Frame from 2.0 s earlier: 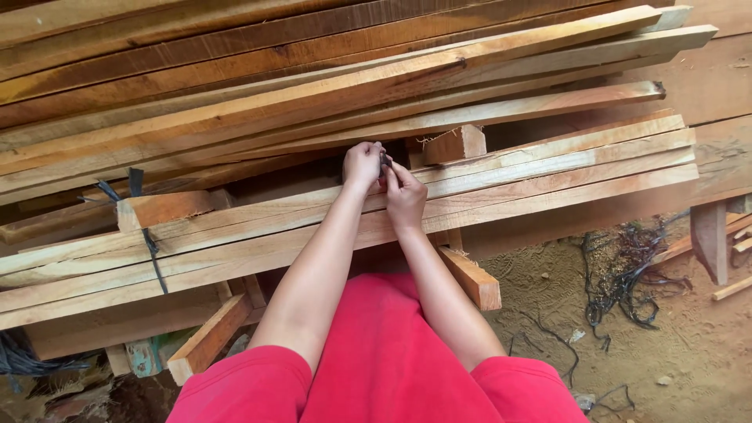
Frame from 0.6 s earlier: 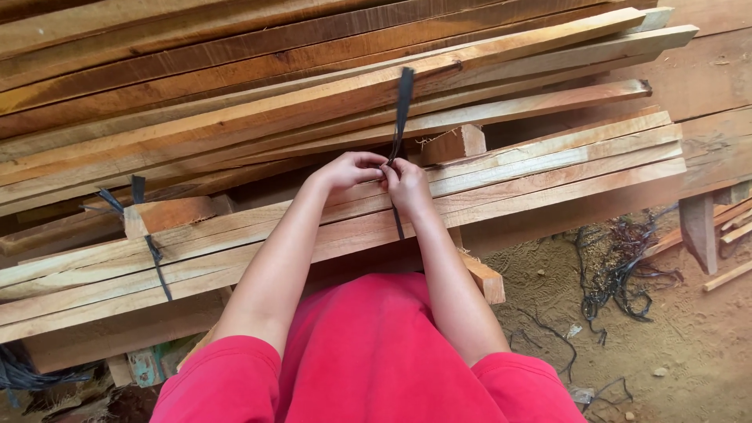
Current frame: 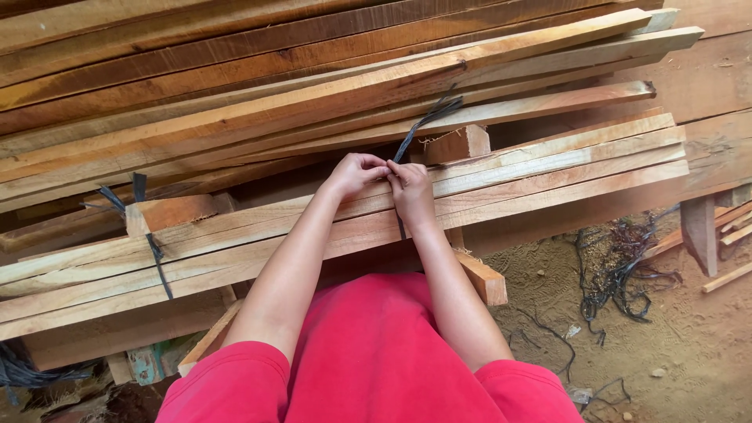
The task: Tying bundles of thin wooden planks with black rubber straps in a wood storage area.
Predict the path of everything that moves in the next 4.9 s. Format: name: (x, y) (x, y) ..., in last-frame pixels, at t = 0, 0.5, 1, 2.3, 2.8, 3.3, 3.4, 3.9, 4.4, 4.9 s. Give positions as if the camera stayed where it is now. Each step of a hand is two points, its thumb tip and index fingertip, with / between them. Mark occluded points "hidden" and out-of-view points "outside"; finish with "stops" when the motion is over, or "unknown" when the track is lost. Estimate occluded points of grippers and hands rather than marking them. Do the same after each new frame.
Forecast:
left hand: (388, 173)/(388, 166) (385, 173)/(388, 168) (385, 171)/(386, 167) (391, 154)/(392, 161) stops
right hand: (389, 178)/(387, 164) (394, 171)/(389, 162) (390, 179)/(392, 179) (390, 172)/(396, 180) (399, 193)/(400, 202) (399, 180)/(391, 184) (401, 180)/(393, 182) (396, 180)/(388, 182) (398, 182)/(390, 183) (392, 194)/(391, 194)

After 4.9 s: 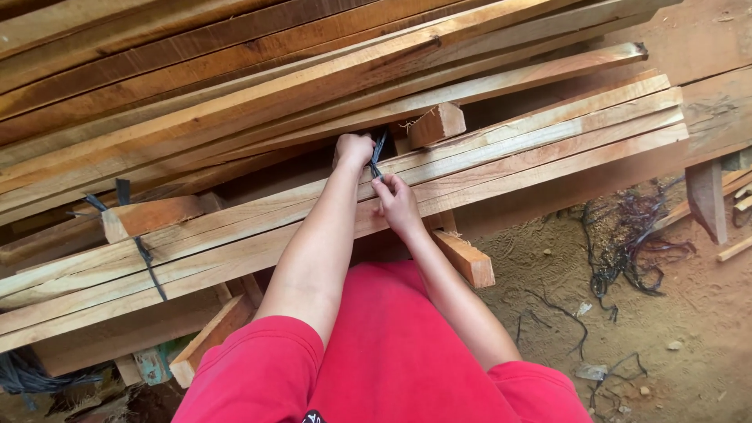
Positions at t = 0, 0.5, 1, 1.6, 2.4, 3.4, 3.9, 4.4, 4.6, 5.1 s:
bundle of thin wooden planks: (297, 220) (297, 220) (297, 220) (297, 220) (304, 222) (298, 239) (302, 236) (297, 209) (304, 203) (302, 204)
black rubber strap: (375, 168) (375, 172) (375, 172) (375, 172) (381, 164) (390, 203) (399, 205) (408, 198) (403, 196) (403, 193)
left hand: (370, 141)/(375, 146) (323, 173)/(312, 155) (339, 248)/(306, 195) (326, 251)/(314, 196) (331, 251)/(319, 204) (247, 253)/(285, 255) (298, 280)/(302, 262) (296, 235)/(291, 216) (303, 222)/(297, 209) (300, 223)/(296, 213)
right hand: (375, 183)/(375, 184) (354, 186)/(362, 167) (345, 202)/(355, 180) (345, 249)/(335, 200) (306, 206)/(333, 188) (329, 240)/(333, 189) (331, 243)/(335, 193) (338, 226)/(326, 177) (334, 220)/(323, 177) (327, 222)/(324, 180)

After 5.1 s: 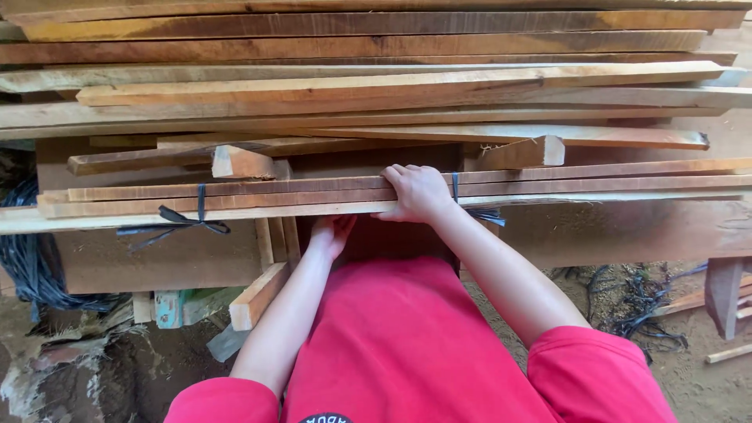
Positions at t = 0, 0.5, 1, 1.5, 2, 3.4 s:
black rubber strap: (458, 206) (438, 205) (442, 200) (451, 207) hidden hidden
left hand: (338, 215)/(336, 205) (333, 203)/(352, 193) (318, 150)/(348, 167) (298, 148)/(330, 160) (271, 200)/(302, 200) (277, 228)/(310, 216)
right hand: (383, 216)/(388, 176) (370, 194)/(400, 179) (351, 159)/(378, 176) (357, 174)/(385, 191) (311, 183)/(337, 176) (405, 208)/(408, 173)

